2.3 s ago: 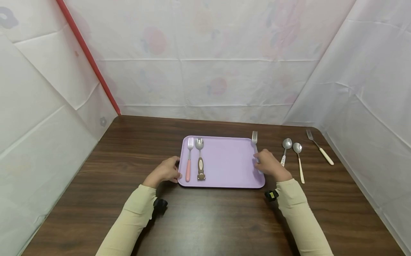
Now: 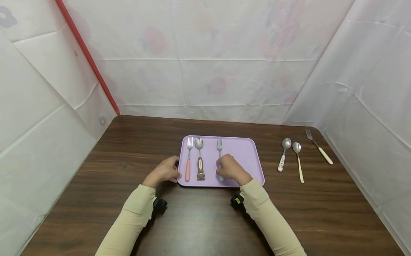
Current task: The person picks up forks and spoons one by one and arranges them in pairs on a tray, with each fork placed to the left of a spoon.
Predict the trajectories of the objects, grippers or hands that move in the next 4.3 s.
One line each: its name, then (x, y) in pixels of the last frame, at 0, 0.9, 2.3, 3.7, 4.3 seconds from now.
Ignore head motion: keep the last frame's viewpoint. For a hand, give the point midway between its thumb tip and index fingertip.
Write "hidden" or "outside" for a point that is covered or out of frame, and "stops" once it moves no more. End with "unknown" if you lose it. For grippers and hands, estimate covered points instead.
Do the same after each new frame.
right hand: (215, 171) (211, 172) (210, 171) (212, 166) (237, 161)

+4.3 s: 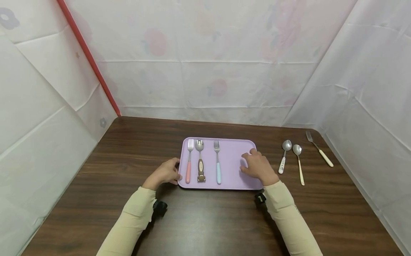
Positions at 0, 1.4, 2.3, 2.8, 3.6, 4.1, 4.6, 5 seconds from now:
spoon with white patterned handle: (284, 156) (284, 156) (283, 156) (284, 156) (286, 156) (285, 157) (277, 153) (272, 152)
right hand: (237, 162) (273, 160) (277, 166) (278, 167) (278, 168) (278, 169) (272, 167) (264, 164)

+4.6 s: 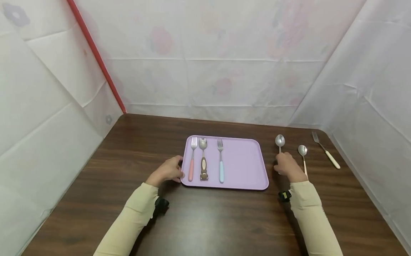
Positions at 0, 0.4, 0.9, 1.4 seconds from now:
spoon with white patterned handle: (281, 153) (275, 152) (265, 152) (258, 154)
right hand: (275, 167) (268, 164) (259, 164) (251, 165)

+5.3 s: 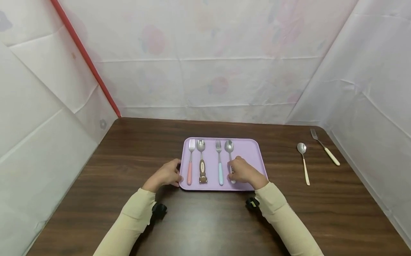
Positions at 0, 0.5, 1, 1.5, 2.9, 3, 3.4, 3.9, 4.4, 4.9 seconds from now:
right hand: (224, 175) (221, 172) (224, 172) (230, 168) (263, 161) (266, 160) (276, 159) (289, 158) (305, 160) (321, 160)

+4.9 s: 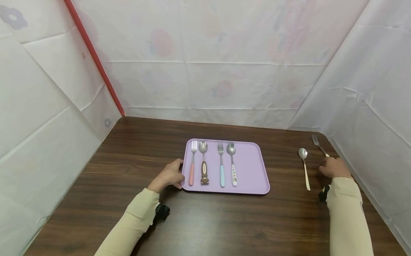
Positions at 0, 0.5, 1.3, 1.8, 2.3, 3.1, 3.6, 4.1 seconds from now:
fork with cream handle: (326, 154) (326, 154) (325, 156) (325, 158) (325, 160) (327, 155) (320, 156) (308, 152)

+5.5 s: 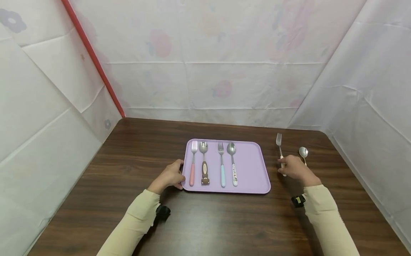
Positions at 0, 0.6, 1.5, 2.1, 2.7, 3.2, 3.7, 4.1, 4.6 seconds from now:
fork with cream handle: (281, 155) (271, 156) (257, 158) (250, 162) (250, 166) stops
right hand: (274, 166) (265, 168) (252, 172) (246, 179) (245, 182) (244, 182) (243, 181) stops

